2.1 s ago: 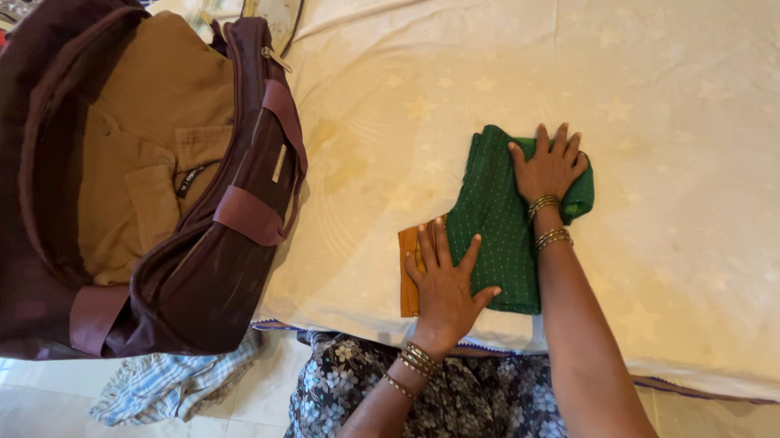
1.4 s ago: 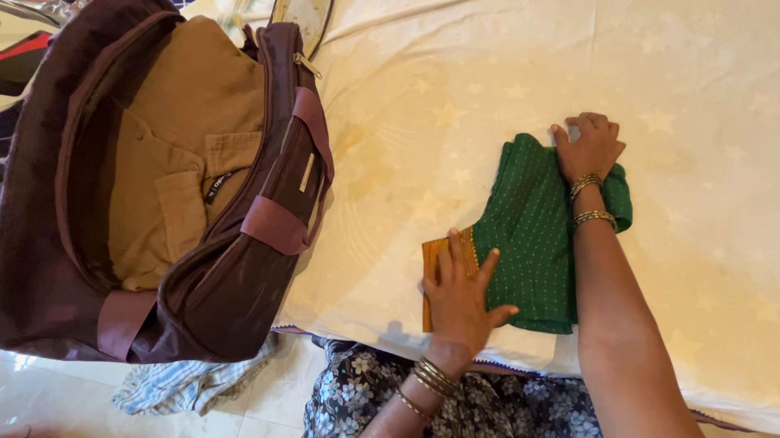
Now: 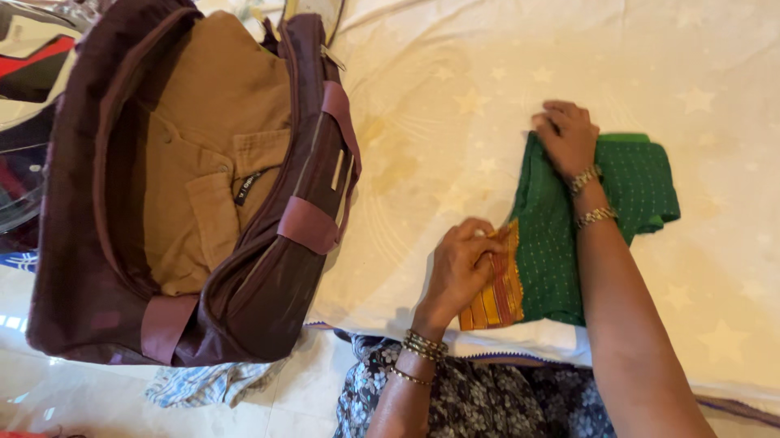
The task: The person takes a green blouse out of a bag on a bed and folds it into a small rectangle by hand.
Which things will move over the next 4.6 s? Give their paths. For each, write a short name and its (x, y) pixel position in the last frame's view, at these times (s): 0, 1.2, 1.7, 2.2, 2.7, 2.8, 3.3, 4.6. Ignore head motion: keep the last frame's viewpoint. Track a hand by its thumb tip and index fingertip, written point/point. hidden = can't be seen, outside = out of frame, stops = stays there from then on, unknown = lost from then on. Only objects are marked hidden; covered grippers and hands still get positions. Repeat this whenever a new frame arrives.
green blouse with orange border: (563, 219) (567, 227) (563, 226) (534, 205) (580, 249) (589, 268) (594, 258) (594, 258)
left hand: (492, 259)/(498, 251) (502, 288)/(498, 285) (502, 290)/(502, 289) (461, 275)/(457, 276) (542, 395)/(562, 382) (533, 395)/(550, 380) (527, 400)/(553, 384) (568, 379)/(599, 350)
right hand: (537, 125)/(537, 123) (526, 124)/(534, 131) (526, 124)/(533, 130) (601, 46)/(611, 73) (724, 292)/(720, 292) (706, 321)/(707, 319) (684, 315)/(705, 310) (703, 277)/(733, 268)

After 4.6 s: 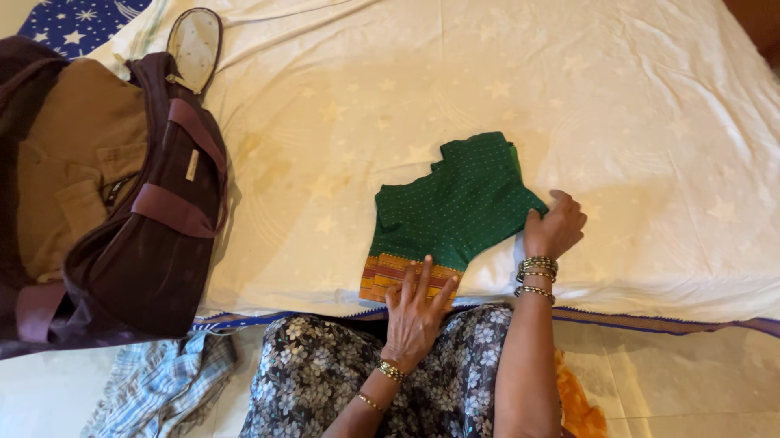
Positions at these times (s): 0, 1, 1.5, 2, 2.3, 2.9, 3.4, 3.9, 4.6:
left hand: (441, 302)/(456, 272) (400, 203)/(394, 205) (400, 223)/(397, 176) (393, 234)/(371, 197) (398, 252)/(378, 207) (393, 249)/(382, 202) (389, 254)/(380, 202) (411, 290)/(416, 264) (395, 315)/(395, 296)
right hand: (537, 208)/(552, 194) (447, 203)/(472, 176) (447, 202)/(472, 178) (448, 260)/(450, 247) (428, 307)/(424, 282) (427, 290)/(423, 282) (418, 306)/(413, 296) (412, 321)/(412, 316) (425, 318)/(421, 291)

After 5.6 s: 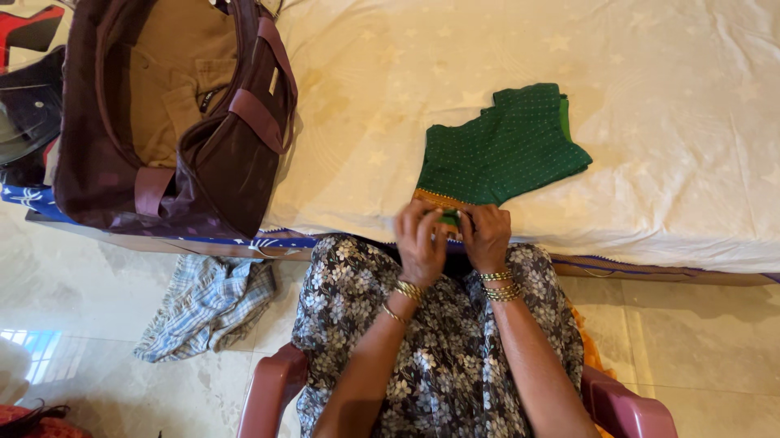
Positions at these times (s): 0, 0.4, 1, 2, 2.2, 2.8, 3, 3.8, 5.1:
left hand: (444, 217)/(438, 210) (441, 219)/(446, 226) (440, 218)/(439, 215) (437, 217)/(439, 218) (434, 220)/(437, 219) (417, 214)/(422, 218) (418, 214)/(422, 220) (420, 217)/(420, 223) (477, 195)/(471, 163)
right hand: (460, 212)/(465, 210) (454, 228)/(460, 224) (471, 181)/(494, 152) (475, 180)/(498, 151) stops

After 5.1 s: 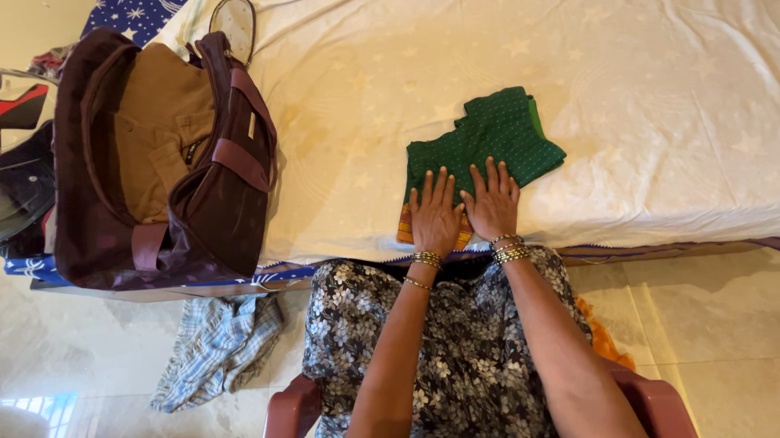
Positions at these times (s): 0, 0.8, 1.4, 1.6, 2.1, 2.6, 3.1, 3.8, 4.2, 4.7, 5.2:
left hand: (462, 206)/(451, 176) (440, 196)/(428, 170) (430, 194)/(418, 174) (429, 196)/(418, 175) (427, 197)/(418, 175) stops
right hand: (462, 193)/(475, 166) (493, 135)/(524, 110) (487, 128)/(487, 120) (442, 189)/(436, 168) (476, 127)/(483, 106) (477, 113)/(482, 105) (414, 192)/(411, 166) (452, 147)/(452, 127) (527, 128)/(544, 117) (532, 119)/(537, 120) (533, 118)/(546, 106)

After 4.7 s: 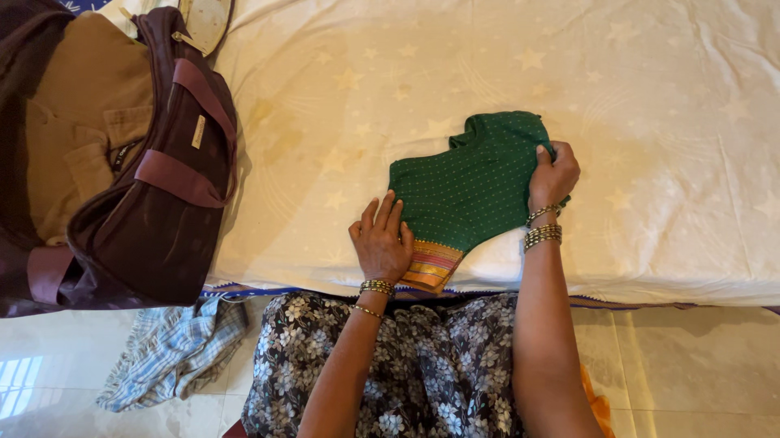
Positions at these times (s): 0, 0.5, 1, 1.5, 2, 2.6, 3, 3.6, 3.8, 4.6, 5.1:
right hand: (540, 148)/(545, 149) (541, 148)/(558, 137) (525, 151)/(555, 120) (545, 146)/(577, 122) (552, 141)/(576, 125) (533, 146)/(566, 119) (364, 238)/(368, 203) (477, 158)/(493, 127) (490, 142)/(501, 119) (503, 119)/(526, 106) (547, 107)/(540, 100)

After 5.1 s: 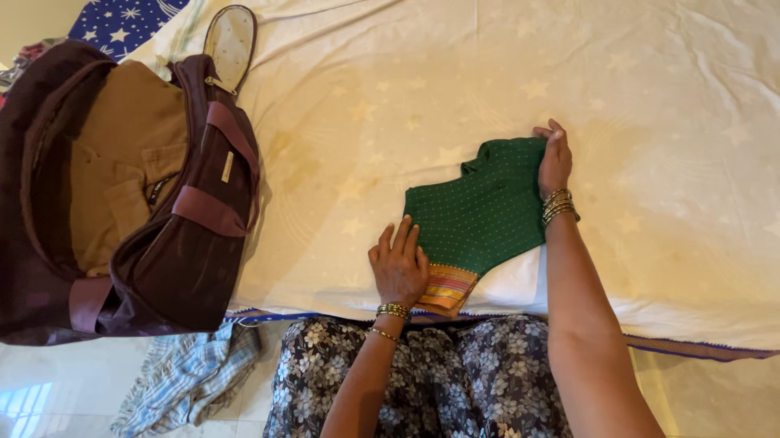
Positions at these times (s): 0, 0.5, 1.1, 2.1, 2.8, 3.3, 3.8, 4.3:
green blouse with orange border: (481, 219) (478, 218) (485, 225) (461, 228) stops
left hand: (419, 250)/(414, 228) (424, 249)/(413, 226) (434, 251)/(394, 207) (386, 292)/(390, 277) (443, 280)/(437, 252) (445, 290)/(445, 257) (446, 306)/(444, 257) (450, 306)/(446, 257)
right hand: (552, 130)/(544, 122) (529, 158)/(530, 136) (579, 193)/(582, 166) (575, 265)/(593, 235) (495, 294)/(505, 263) (539, 268)/(549, 251) (519, 232)/(533, 213) (534, 210)/(545, 214)

